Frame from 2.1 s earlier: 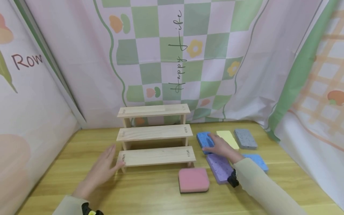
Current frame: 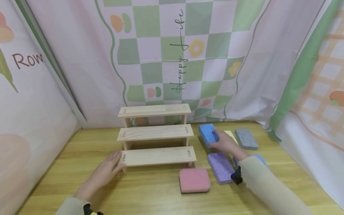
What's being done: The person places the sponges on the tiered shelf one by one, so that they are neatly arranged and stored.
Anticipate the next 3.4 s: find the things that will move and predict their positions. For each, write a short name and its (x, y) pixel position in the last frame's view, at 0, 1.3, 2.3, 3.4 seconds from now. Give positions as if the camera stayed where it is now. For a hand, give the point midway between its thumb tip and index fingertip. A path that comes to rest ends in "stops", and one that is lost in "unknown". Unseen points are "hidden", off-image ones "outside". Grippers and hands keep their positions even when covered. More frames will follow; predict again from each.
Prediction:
blue sponge: (210, 135) (207, 113) (185, 110) (153, 111)
right hand: (218, 137) (216, 115) (195, 112) (165, 114)

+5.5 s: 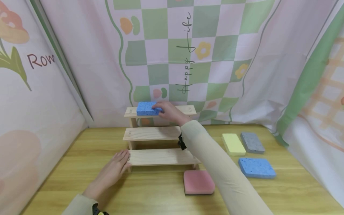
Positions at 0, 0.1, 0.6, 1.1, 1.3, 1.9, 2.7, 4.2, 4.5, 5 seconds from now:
right hand: (162, 111) (162, 111) (164, 109) (173, 110) (178, 113) (193, 120) (215, 127) (240, 143) (240, 145) (239, 147)

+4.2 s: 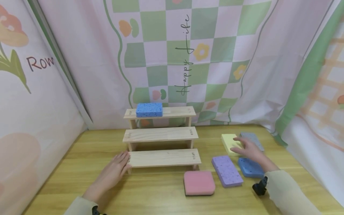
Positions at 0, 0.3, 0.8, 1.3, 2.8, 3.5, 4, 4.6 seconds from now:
yellow sponge: (233, 145) (233, 145) (232, 145) (232, 145) (235, 142) (233, 128) (222, 118) (203, 115)
right hand: (239, 143) (239, 145) (238, 147) (238, 148) (243, 143) (243, 131) (232, 120) (214, 117)

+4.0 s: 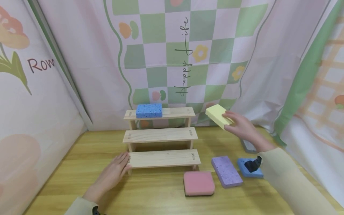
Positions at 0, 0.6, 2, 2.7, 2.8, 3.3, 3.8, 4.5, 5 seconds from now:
yellow sponge: (220, 117) (202, 114) (184, 114) (181, 111) stops
right hand: (231, 120) (213, 118) (196, 116) (194, 113) (194, 112) (193, 111) (193, 111) (192, 111) (195, 110)

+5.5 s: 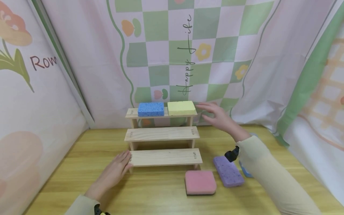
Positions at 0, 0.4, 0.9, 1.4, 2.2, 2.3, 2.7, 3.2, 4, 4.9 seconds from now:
gray sponge: (254, 136) (254, 136) (254, 136) (254, 136) (254, 136) (254, 136) (255, 144) (254, 144) (254, 143) (249, 145)
right hand: (206, 111) (215, 116) (228, 124) (240, 128) (257, 136) (259, 138) (260, 143) (258, 149) (257, 149) (258, 153)

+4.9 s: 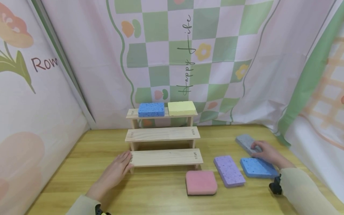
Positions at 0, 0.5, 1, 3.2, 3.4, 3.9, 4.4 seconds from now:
gray sponge: (249, 145) (250, 145) (253, 141) (206, 128) (199, 130) (185, 137) (175, 139)
right hand: (259, 153) (260, 151) (263, 146) (223, 137) (216, 139) (202, 145) (191, 146)

